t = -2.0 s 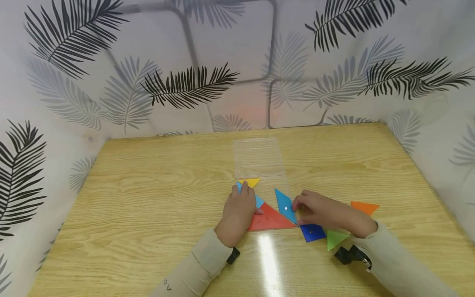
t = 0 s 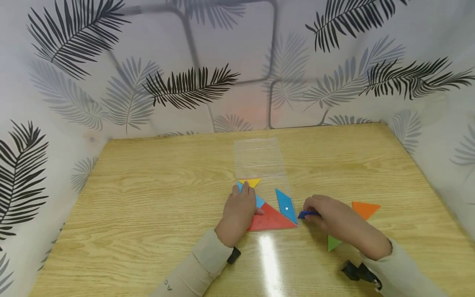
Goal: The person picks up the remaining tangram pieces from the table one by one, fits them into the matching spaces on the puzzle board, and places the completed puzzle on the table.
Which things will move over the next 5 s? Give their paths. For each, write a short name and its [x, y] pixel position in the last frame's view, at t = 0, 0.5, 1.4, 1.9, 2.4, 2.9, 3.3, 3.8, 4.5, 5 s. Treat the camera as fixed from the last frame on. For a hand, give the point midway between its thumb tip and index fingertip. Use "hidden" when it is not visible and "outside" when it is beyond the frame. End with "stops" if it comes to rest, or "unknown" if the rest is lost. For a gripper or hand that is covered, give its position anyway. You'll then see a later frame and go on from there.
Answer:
dark blue square tangram piece: [308, 214] [300, 203] [280, 193] [271, 193] [268, 192] [265, 191] [263, 190] stops
right hand: [302, 212] [298, 200] [282, 193] [274, 194] [271, 193] [268, 193] [266, 193] [264, 194] stops

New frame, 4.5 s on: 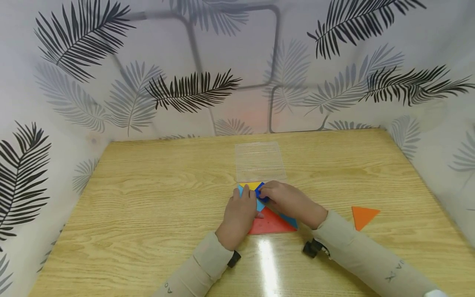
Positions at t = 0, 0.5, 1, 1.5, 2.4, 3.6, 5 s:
light green triangle tangram piece: [335, 246] [335, 246] [335, 246] [335, 246] [335, 246] [335, 246] [322, 218]
right hand: [262, 197] [261, 196] [262, 197] [262, 198] [258, 199] [314, 228] [314, 217]

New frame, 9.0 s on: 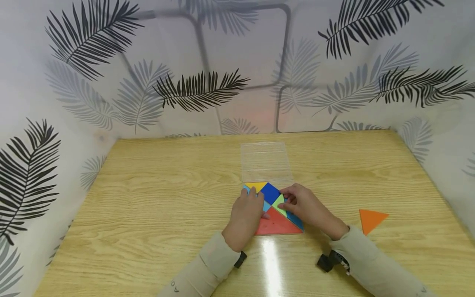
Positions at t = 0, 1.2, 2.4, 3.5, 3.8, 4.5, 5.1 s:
orange triangle tangram piece: [372, 219] [372, 219] [372, 219] [372, 219] [370, 220] [364, 222] [335, 210]
right hand: [277, 196] [276, 197] [281, 201] [341, 210] [350, 216] [349, 217] [330, 200]

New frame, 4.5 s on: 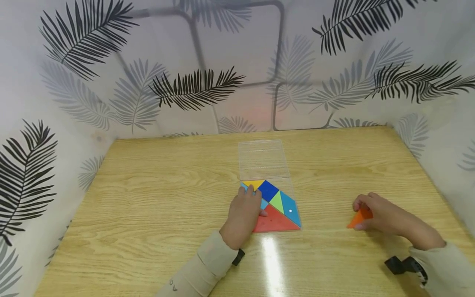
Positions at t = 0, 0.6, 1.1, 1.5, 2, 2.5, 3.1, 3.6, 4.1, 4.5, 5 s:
orange triangle tangram piece: [361, 218] [331, 206] [307, 194] [293, 185] [286, 186] [283, 185] [282, 186] [281, 185] [278, 184] [283, 187] [283, 187]
right hand: [346, 213] [327, 197] [305, 185] [293, 178] [285, 176] [282, 176] [282, 179] [281, 181] [279, 186] [277, 192] [268, 201]

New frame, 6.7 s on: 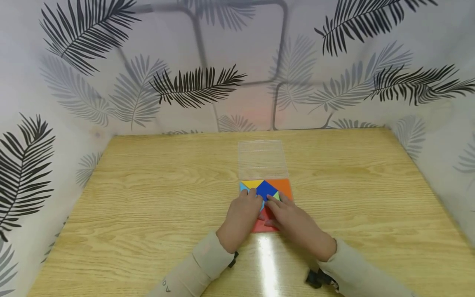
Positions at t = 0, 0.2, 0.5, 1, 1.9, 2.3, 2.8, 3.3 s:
right hand: [264, 208] [265, 207] [265, 207] [267, 211] [269, 213] [268, 214] [275, 208] [274, 203]

